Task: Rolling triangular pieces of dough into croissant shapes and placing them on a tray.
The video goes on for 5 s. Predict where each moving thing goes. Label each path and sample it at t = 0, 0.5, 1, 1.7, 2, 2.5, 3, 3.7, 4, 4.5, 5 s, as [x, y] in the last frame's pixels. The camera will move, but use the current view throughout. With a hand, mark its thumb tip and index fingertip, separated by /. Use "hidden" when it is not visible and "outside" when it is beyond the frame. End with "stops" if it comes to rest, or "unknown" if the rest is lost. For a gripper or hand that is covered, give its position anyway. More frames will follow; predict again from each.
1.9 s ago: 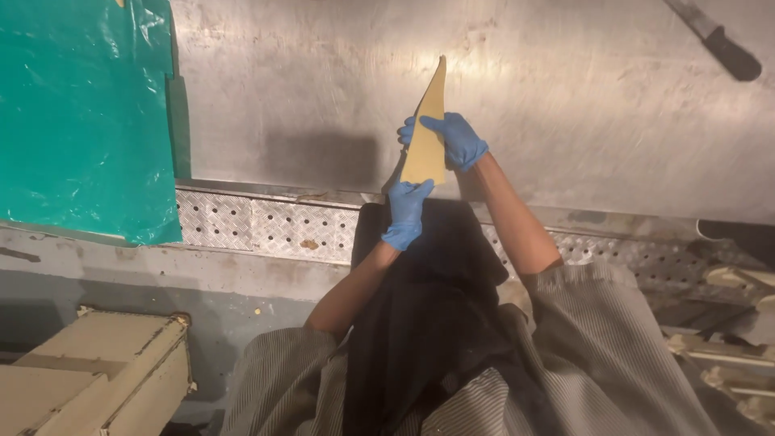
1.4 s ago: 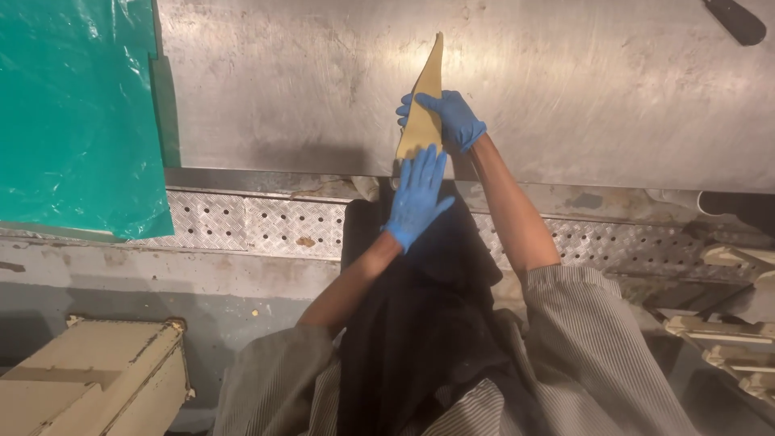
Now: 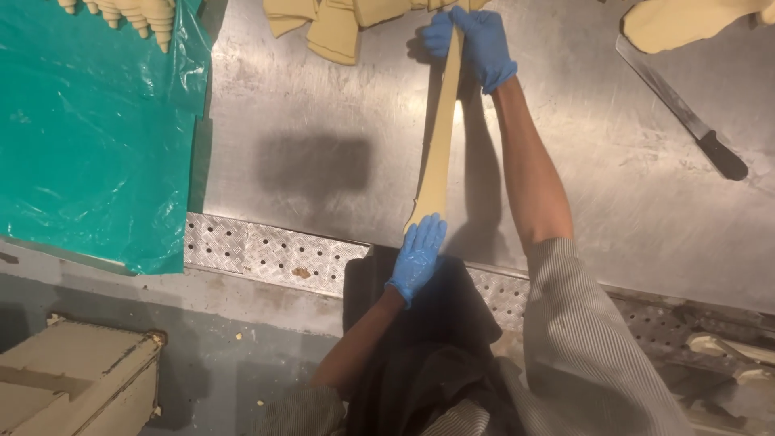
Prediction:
triangular croissant dough piece: [440, 145] [435, 140] [435, 165] [435, 165] [432, 159] [429, 155] [428, 159] [429, 158] [427, 156] [428, 152] [420, 181]
left hand: [431, 252]/[439, 221] [434, 249]/[437, 220] [445, 257]/[427, 214] [419, 254]/[403, 212] [417, 257]/[414, 217] [416, 254]/[419, 217] [415, 254]/[419, 216] [417, 243]/[419, 209] [419, 246]/[418, 207] [421, 241]/[418, 198] [408, 217]/[413, 205]

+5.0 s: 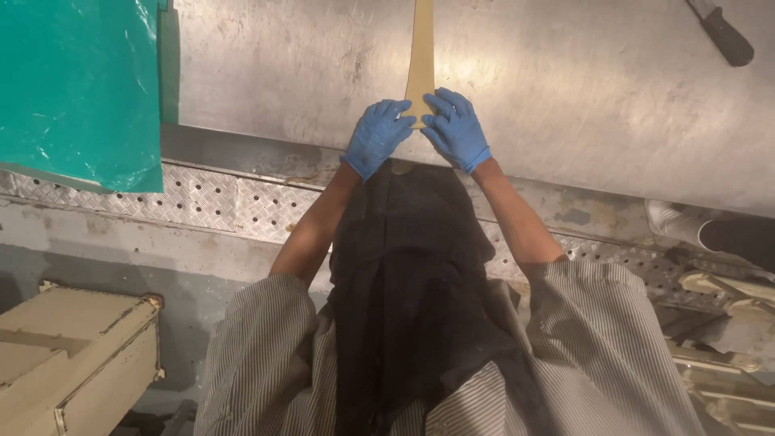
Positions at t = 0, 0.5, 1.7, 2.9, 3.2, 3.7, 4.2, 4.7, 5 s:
triangular croissant dough piece: [420, 79] [420, 63] [417, 69] [460, 88] [481, 113] [504, 129] [511, 133] [521, 143] [523, 144]
left hand: [408, 131]/[413, 116] [410, 131]/[412, 107] [412, 118]/[417, 98] [446, 91]/[456, 72] [472, 120]/[483, 105] [493, 141]/[508, 116] [503, 146]/[515, 123] [505, 145]/[518, 128] [513, 154]/[525, 130]
right hand: [424, 131]/[428, 119] [425, 125]/[427, 112] [418, 118]/[424, 98] [463, 102]/[465, 86] [479, 125]/[493, 123] [511, 141]/[525, 143] [516, 146]/[528, 145] [524, 147]/[535, 146] [526, 148]/[537, 148]

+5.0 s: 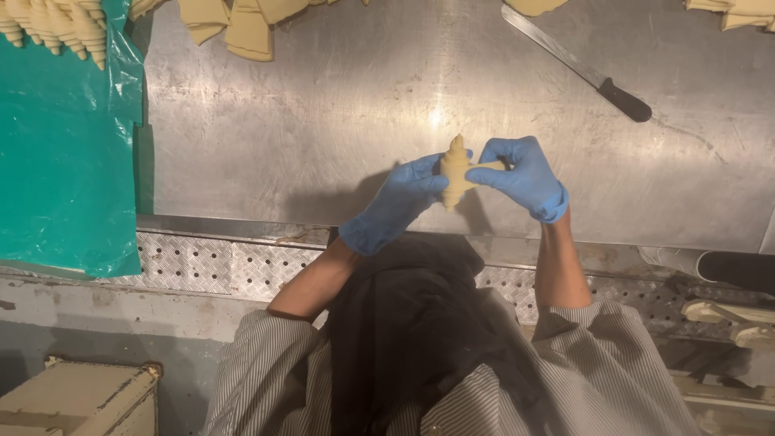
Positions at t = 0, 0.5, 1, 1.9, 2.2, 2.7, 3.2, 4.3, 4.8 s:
triangular croissant dough piece: [455, 172] [456, 172] [457, 170] [459, 168] [457, 169] [447, 165] [439, 153] outside outside
left hand: [448, 181]/[463, 161] [448, 178]/[464, 159] [448, 179]/[468, 162] [449, 178]/[465, 159] [449, 174]/[464, 161] [451, 175]/[467, 161] [442, 162]/[452, 145] outside [18, 53]/outside
right hand: [467, 176]/[478, 175] [466, 176]/[478, 174] [469, 176]/[478, 174] [470, 169]/[480, 170] [471, 165]/[481, 167] [462, 160]/[473, 164] [448, 145]/[460, 151] [178, 60]/[176, 34] [283, 29]/[288, 15]

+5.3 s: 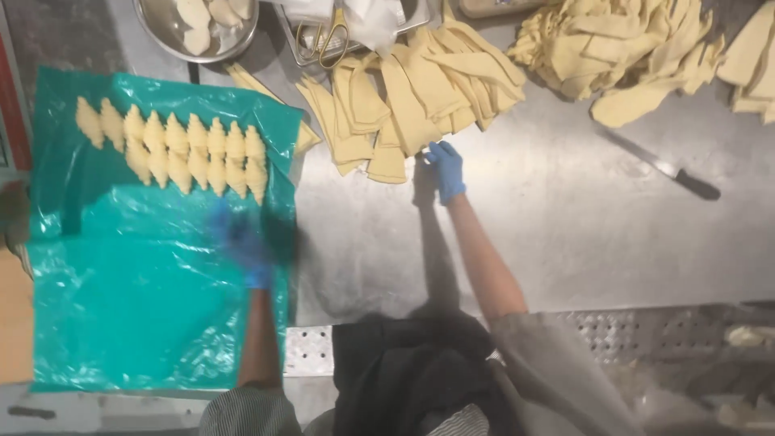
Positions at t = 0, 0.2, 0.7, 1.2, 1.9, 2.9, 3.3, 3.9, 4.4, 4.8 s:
triangular croissant dough piece: [412, 111] [423, 115] [437, 128] [505, 215] [519, 233] [464, 206] [332, 265] [498, 269] [505, 265] [479, 249]
flat dough triangle: hidden hidden [453, 138] [529, 236] [543, 252] [578, 100] [524, 104] [457, 109] hidden hidden
left hand: [239, 218]/[222, 205] [384, 202]/[374, 182] [425, 155]/[416, 135] [482, 207]/[483, 195] [496, 218]/[496, 210] [425, 260]/[412, 221] [342, 273]/[319, 253] [492, 305]/[510, 290] [486, 284]/[490, 274] [463, 285]/[467, 280]
right hand: [431, 143]/[431, 147] [438, 136]/[434, 140] [428, 156]/[431, 142] [496, 206]/[495, 196] [515, 216]/[511, 212] [649, 51]/[634, 37] [534, 15]/[537, 10] [495, 236]/[460, 243] [509, 246]/[489, 235] [480, 228]/[469, 222]

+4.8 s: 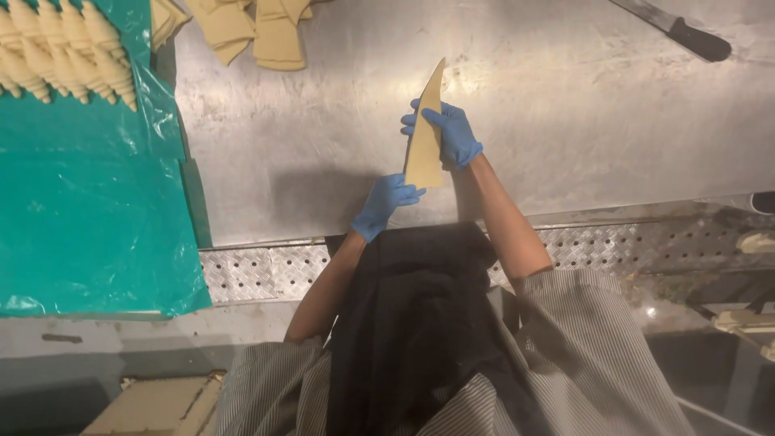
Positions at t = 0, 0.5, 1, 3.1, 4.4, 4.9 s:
triangular croissant dough piece: [425, 139] [416, 135] [423, 115] [416, 115] [396, 118] [396, 120]
left hand: [413, 186]/[421, 180] [445, 220]/[431, 174] [445, 221]/[431, 174] [410, 209]/[382, 162] [402, 234]/[393, 184] [404, 230]/[395, 182]
right hand: [424, 112]/[414, 107] [412, 114]/[403, 115] [424, 31]/[412, 38] unknown

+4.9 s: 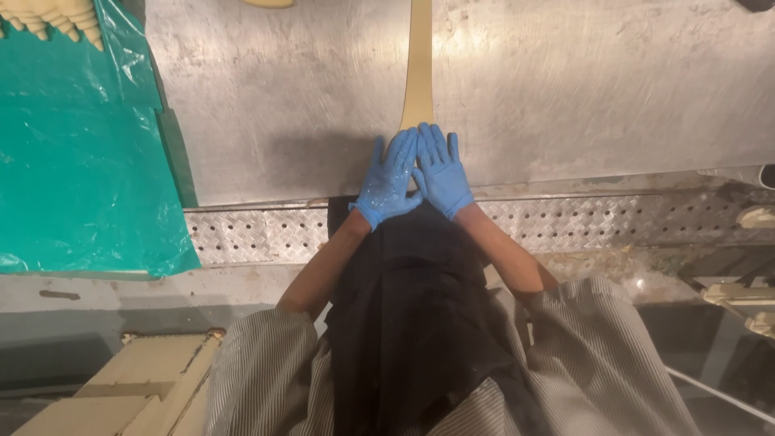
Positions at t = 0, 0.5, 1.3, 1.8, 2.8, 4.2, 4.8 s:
triangular croissant dough piece: [419, 73] [424, 73] [423, 84] [420, 81] [437, 73] [486, 158] [492, 164]
left hand: [422, 193]/[415, 142] [419, 159]/[418, 122] [415, 135]/[420, 114] [416, 127]/[419, 104] [430, 85]/[430, 60] [473, 177]/[484, 144] [478, 178]/[492, 148]
right hand: [413, 170]/[420, 133] [428, 145]/[429, 123] [423, 136]/[427, 122] [420, 127]/[424, 109] [426, 113]/[436, 62] [498, 180]/[525, 173] [507, 179]/[530, 175]

